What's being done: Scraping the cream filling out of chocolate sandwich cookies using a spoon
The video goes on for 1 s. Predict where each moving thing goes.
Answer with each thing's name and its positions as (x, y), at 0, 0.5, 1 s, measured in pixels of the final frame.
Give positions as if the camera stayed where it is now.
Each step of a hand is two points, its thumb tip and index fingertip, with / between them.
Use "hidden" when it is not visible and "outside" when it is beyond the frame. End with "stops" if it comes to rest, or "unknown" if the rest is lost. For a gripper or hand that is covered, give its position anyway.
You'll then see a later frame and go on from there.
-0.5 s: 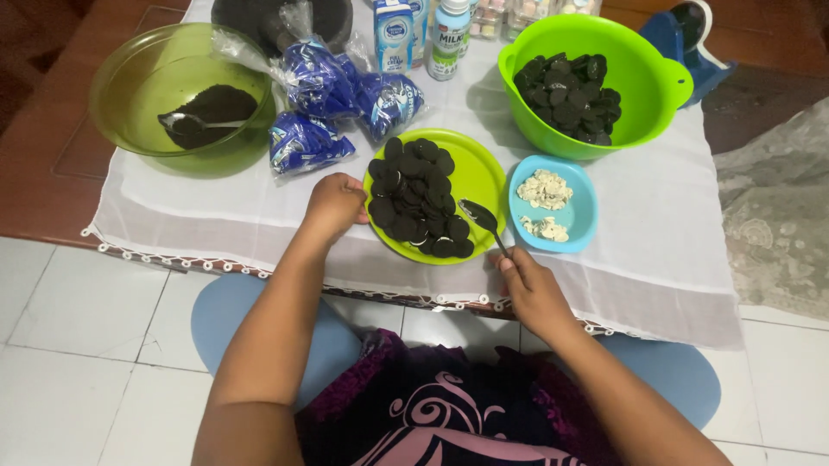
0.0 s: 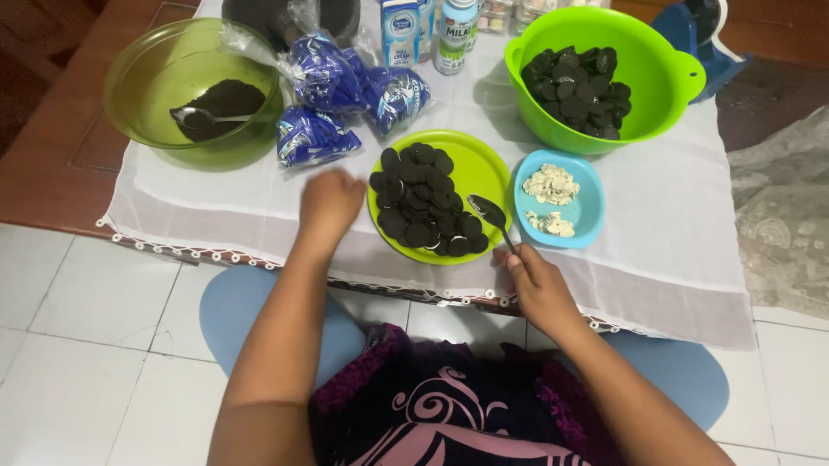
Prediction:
left hand: (362, 184)/(354, 191) (453, 138)/(460, 137) (434, 121)/(434, 120)

